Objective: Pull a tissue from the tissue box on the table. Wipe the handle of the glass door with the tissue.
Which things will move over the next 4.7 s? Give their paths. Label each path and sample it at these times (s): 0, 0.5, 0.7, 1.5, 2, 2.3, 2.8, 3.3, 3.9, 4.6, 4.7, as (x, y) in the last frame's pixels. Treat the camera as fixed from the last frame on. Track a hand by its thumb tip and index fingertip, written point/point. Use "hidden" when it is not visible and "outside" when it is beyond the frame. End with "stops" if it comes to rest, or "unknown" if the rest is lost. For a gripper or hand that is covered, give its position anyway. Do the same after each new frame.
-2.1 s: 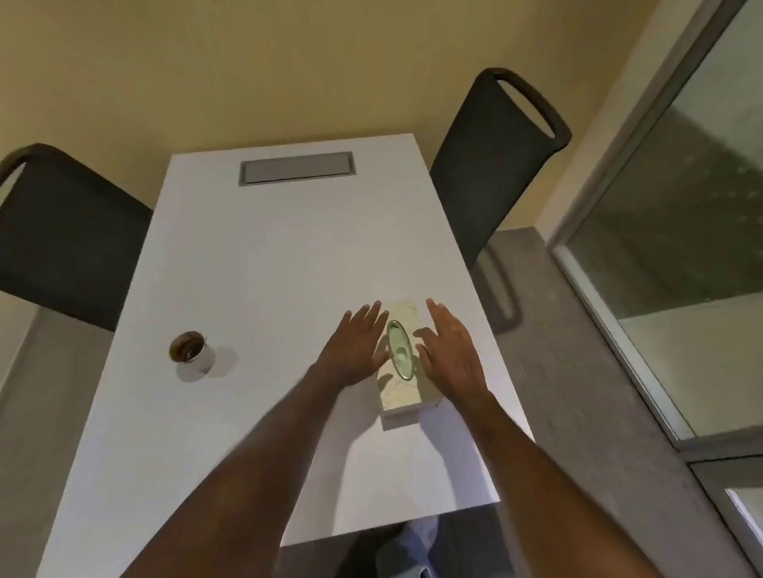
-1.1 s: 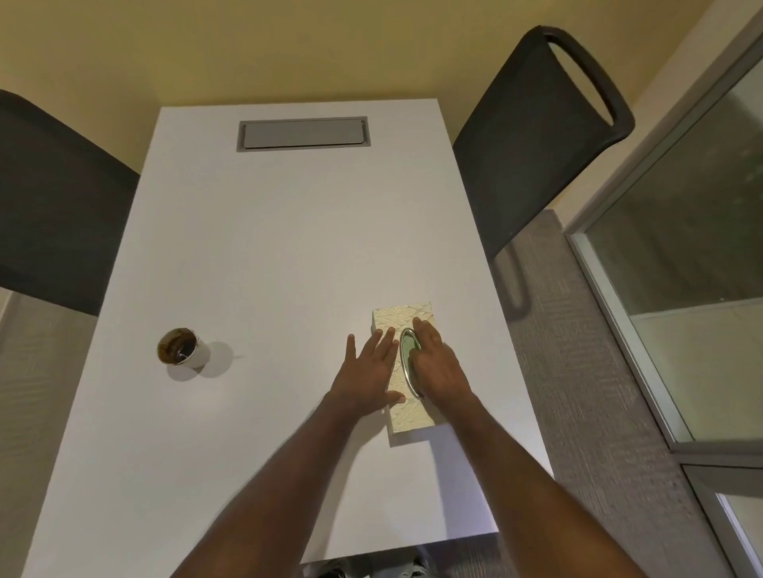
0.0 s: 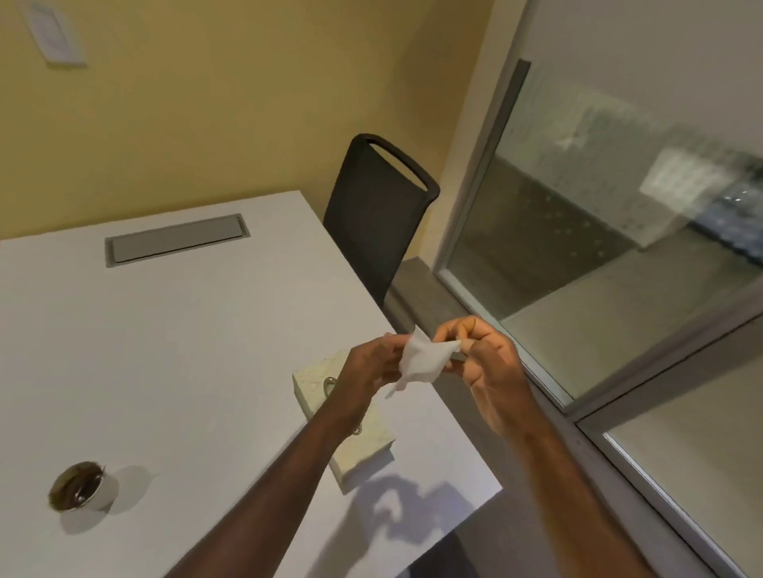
white paper tissue: (423, 359) (632, 385) (736, 399) outside outside outside outside outside outside outside outside
left hand: (427, 364)/(426, 390) (602, 330)/(617, 337) (744, 371)/(746, 380) outside outside outside outside outside outside outside outside
right hand: (459, 346)/(455, 349) (685, 470)/(691, 478) outside outside outside outside outside outside outside outside outside

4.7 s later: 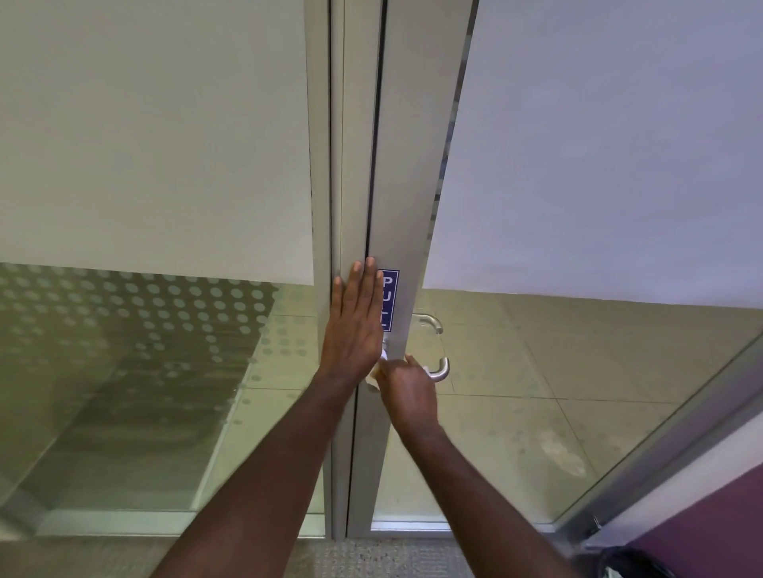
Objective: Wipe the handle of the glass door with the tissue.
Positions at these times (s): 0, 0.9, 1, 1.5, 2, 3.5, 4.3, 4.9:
white paper tissue: (378, 369) (378, 363) (378, 363) (378, 363) (380, 368) (438, 361) (432, 366) (398, 380)
right hand: (391, 388)/(383, 384) (396, 376)/(391, 372) (389, 359)/(391, 364) (390, 379)/(389, 377) (399, 379)/(397, 376) (450, 361)/(439, 354) (444, 385)/(429, 368) (394, 372)/(400, 371)

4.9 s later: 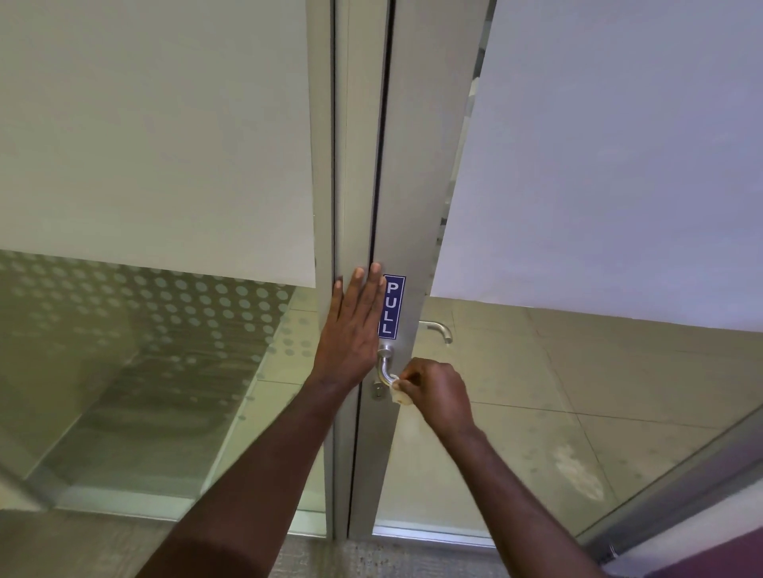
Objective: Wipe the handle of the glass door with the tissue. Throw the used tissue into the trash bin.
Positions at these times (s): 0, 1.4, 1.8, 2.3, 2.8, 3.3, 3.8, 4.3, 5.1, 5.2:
white paper tissue: (401, 392) (381, 373) (379, 362) (377, 366) (440, 381) (451, 372) (401, 385) (402, 390) (675, 550) (753, 573)
left hand: (384, 324)/(376, 273) (390, 329)/(377, 275) (386, 326)/(376, 276) (388, 332)/(375, 276) (380, 325)/(375, 276) (378, 322)/(377, 275) (375, 325)/(378, 281) (355, 364)/(375, 322) (655, 540)/(644, 543) (710, 554)/(707, 569)
right hand: (396, 383)/(403, 382) (391, 358)/(395, 368) (391, 370)/(385, 374) (392, 372)/(389, 375) (459, 404)/(449, 374) (462, 377)/(446, 377) (403, 398)/(388, 388) (403, 397)/(381, 395) (689, 529)/outside outside

